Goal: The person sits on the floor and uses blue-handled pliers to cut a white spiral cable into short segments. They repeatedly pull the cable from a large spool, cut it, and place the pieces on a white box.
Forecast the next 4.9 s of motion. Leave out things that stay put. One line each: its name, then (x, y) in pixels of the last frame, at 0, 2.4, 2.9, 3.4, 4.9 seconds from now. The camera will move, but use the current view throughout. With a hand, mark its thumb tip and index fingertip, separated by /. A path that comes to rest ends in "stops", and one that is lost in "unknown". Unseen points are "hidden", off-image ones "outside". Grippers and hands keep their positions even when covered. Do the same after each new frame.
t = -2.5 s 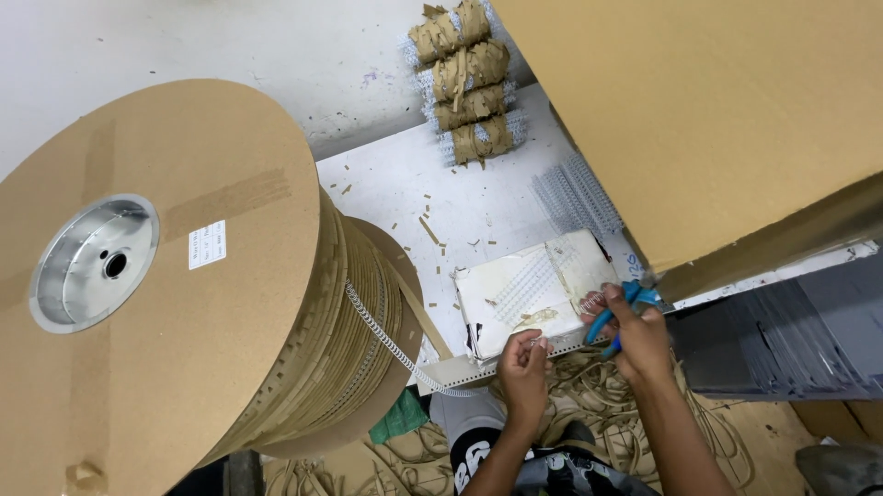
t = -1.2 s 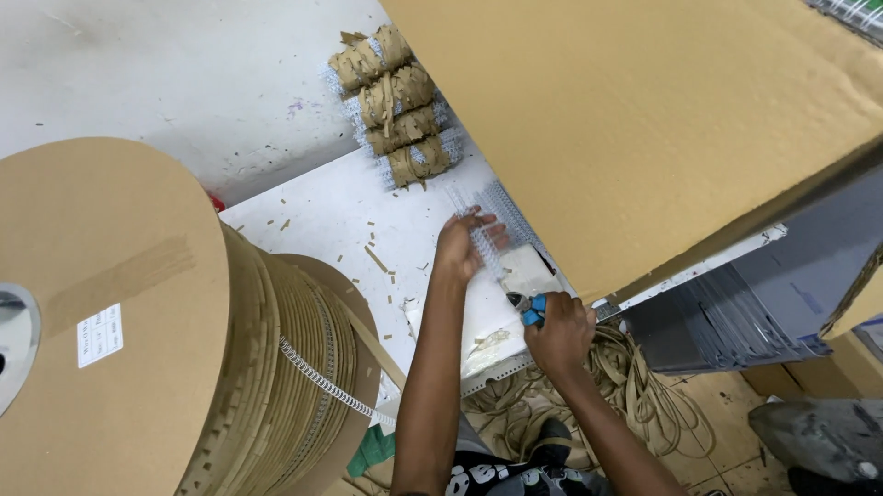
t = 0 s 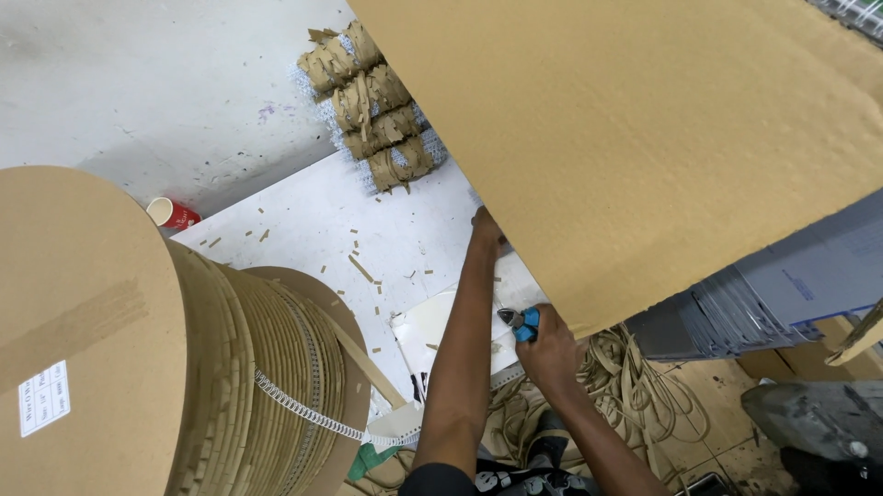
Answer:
blue-handled pliers: (520, 322) (476, 373) stops
right hand: (530, 324)/(535, 310) (260, 454)/(243, 451) outside outside outside

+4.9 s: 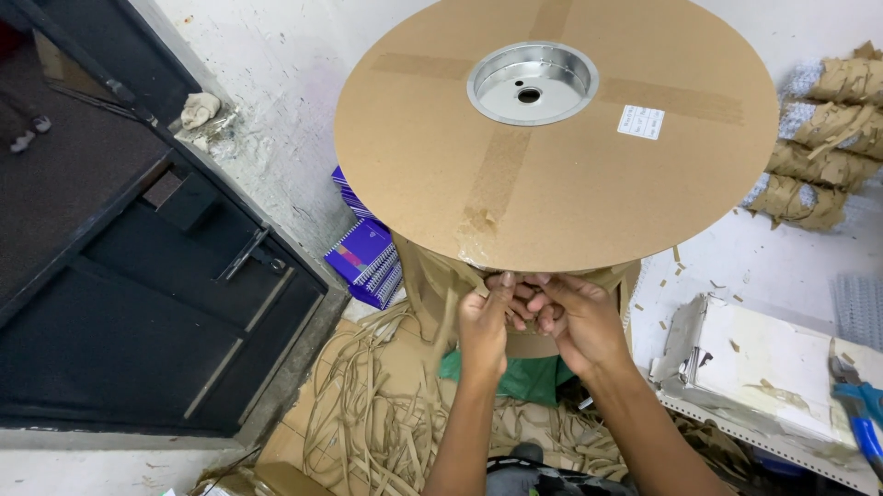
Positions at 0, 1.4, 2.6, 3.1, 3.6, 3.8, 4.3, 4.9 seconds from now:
wide brown paper strip: (448, 310) (524, 317) (477, 283) (485, 281) (488, 283) (488, 282) (497, 284) (442, 299)
left hand: (508, 278)/(517, 292) (517, 276)/(525, 281) (526, 275)/(530, 284) (524, 275)/(537, 287) (521, 279)/(538, 285) (522, 281)/(538, 287) (522, 292)/(537, 304) (442, 269)/(429, 279)
right hand: (541, 276)/(532, 279) (615, 272)/(597, 271) (553, 271)/(556, 286) (549, 275)/(556, 284) (557, 276)/(561, 291) (543, 272)/(548, 288) (544, 287)/(556, 305) (636, 263)/(634, 271)

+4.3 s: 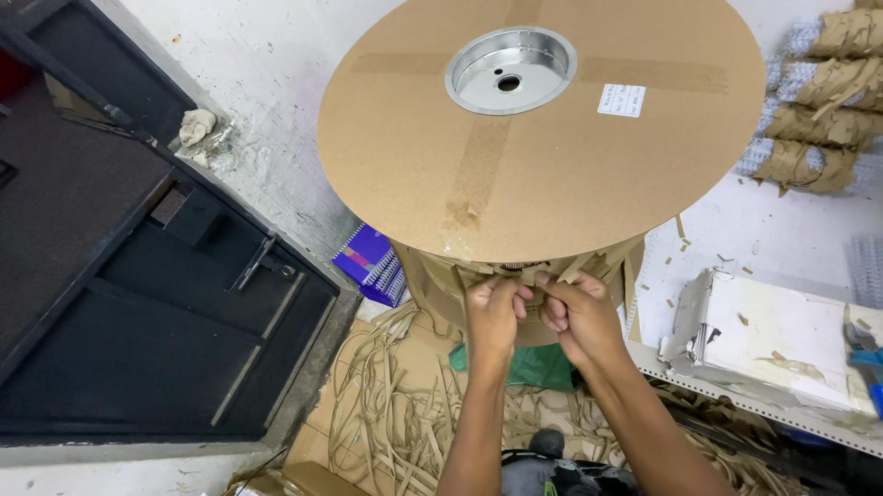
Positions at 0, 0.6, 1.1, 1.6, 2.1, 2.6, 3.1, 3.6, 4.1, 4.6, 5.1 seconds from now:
long white spiral cable: (633, 296) (633, 296) (633, 296) (617, 380) (599, 363) (794, 148) (364, 301) (475, 376) outside (782, 479) (778, 418)
wide brown paper strip: (490, 277) (437, 296) (355, 272) (286, 219) hidden hidden hidden (369, 330) hidden hidden hidden
brown paper strip: (579, 269) (578, 262) (716, 235) (668, 219) (668, 219) (770, 114) (746, 164) (733, 192) stops
left hand: (516, 283)/(532, 294) (433, 267)/(424, 276) (337, 258)/(340, 246) (228, 261)/(253, 233) (380, 209)/(383, 197) (357, 212)/(350, 201) (297, 309)/(280, 309) (476, 364)/(408, 349) outside (714, 467)/(707, 489) (744, 413)/(745, 431)
right hand: (536, 277)/(549, 294) (629, 246)/(627, 254) (751, 222)/(738, 225) (621, 298)/(646, 287) (663, 268)/(643, 277) (877, 96)/(819, 44) outside (702, 425)/(661, 406) outside outside (849, 433)/(849, 437)

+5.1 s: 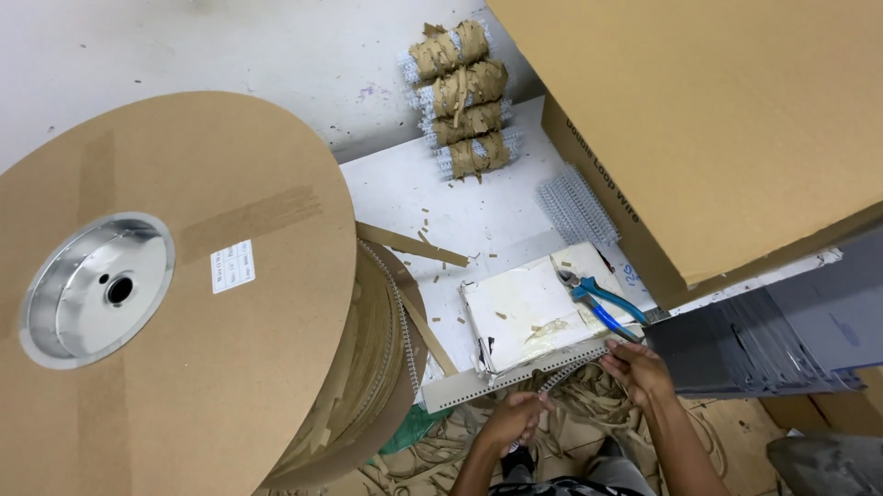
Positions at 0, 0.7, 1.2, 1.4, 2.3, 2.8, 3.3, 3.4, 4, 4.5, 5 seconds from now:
blue-handled pliers: (595, 296) (595, 296) (623, 343) (570, 392) (634, 364) (637, 358) (640, 330) (629, 328) (637, 357) (646, 352) (566, 394)
long white spiral cable: (568, 371) (582, 359) (544, 401) (551, 425) (556, 422) (565, 416) (544, 410) (453, 414) (583, 373) (568, 369) (547, 427)
short white spiral piece: hidden hidden hidden hidden (587, 360) (588, 356) (569, 331) (534, 305) stops
left hand: (544, 395)/(553, 409) (536, 371)/(530, 395) (542, 376)/(553, 374) (543, 368)/(549, 384) (551, 375)/(551, 368) (552, 366)/(554, 363) (541, 344)/(531, 335) (521, 332)/(497, 314) (574, 408)/(572, 416) (546, 377)/(547, 396) (542, 377)/(553, 390)
right hand: (611, 342)/(613, 343) (658, 332)/(674, 326) (603, 346)/(599, 350) (573, 408)/(562, 398) (625, 336)/(624, 347) (625, 331)/(624, 337) (625, 315)/(618, 316) (609, 318)/(600, 316) (613, 344)/(621, 351) (623, 334)/(638, 347) (562, 408)/(554, 395)

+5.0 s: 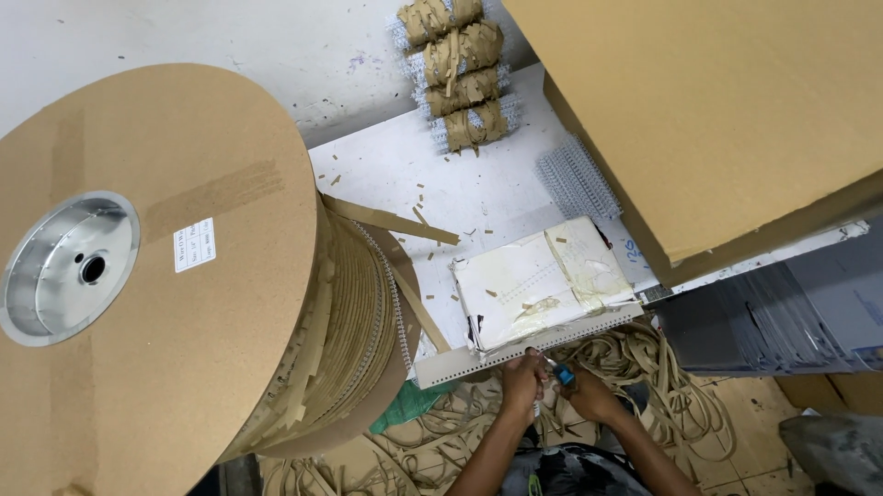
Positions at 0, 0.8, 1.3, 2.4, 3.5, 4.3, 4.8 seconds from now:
blue-handled pliers: (561, 372) (620, 352) (650, 340) (640, 333) (565, 371) (622, 347) (649, 340)
long white spiral cable: (537, 405) (548, 411) (556, 408) (570, 354) (536, 413) (546, 403) (547, 425)
short white spiral piece: hidden (579, 342) (594, 348) (540, 286) stops
left hand: (535, 355)/(544, 368) (546, 350)/(548, 352) (556, 366)/(560, 362) (562, 391)/(560, 403) (532, 356)/(545, 359) (547, 347)/(549, 350) (553, 369)/(559, 362)
right hand: (555, 386)/(549, 373) (606, 330)/(603, 344) (628, 324)/(631, 327) (616, 316)/(617, 327) (559, 383)/(552, 361) (605, 324)/(608, 337) (624, 325)/(628, 330)

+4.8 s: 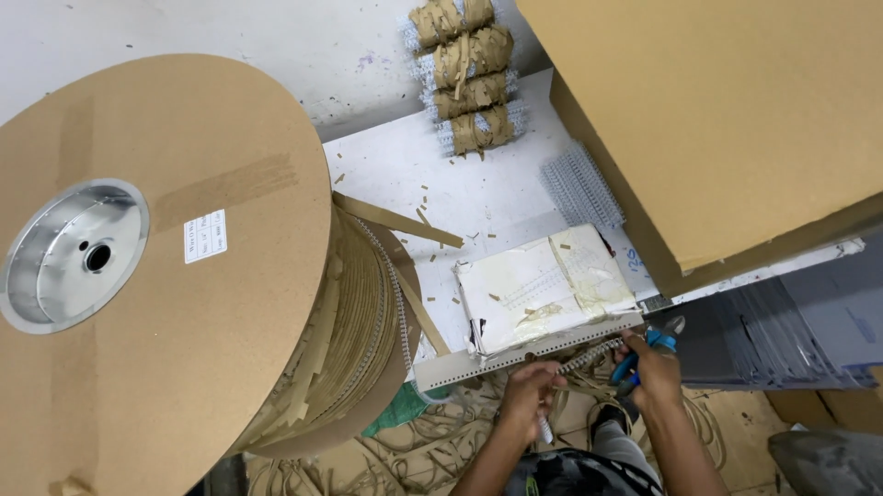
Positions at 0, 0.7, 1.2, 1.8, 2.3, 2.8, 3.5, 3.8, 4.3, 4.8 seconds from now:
blue-handled pliers: (648, 347) (616, 309) (640, 342) (637, 346) (556, 371) (589, 367) (632, 308) (616, 283) (590, 361) (643, 342)
long white spiral cable: (545, 430) (544, 383) (574, 363) (539, 417) (534, 424) (554, 409) (534, 404) (536, 372) (564, 379) (573, 350)
short white spiral piece: (590, 355) (554, 305) (554, 279) stops
short white spiral piece: hidden hidden hidden hidden hidden (572, 349) (567, 334) (549, 295) (550, 286) (550, 286)
left hand: (552, 374)/(558, 366) (524, 319)/(530, 306) (567, 394)/(563, 407) (537, 349)/(538, 370) (534, 360)/(543, 362) (545, 351)/(546, 352) (530, 342)/(534, 330) (520, 313)/(511, 296) (569, 331)/(591, 368) (552, 372)/(551, 384)
right hand: (624, 332)/(628, 337) (586, 308)/(581, 303) (612, 326)/(628, 337) (615, 328)/(624, 341) (554, 385)/(547, 372) (565, 371)/(574, 386) (612, 292)/(604, 299) (595, 270)/(588, 271) (566, 366)/(561, 368) (622, 328)/(634, 331)

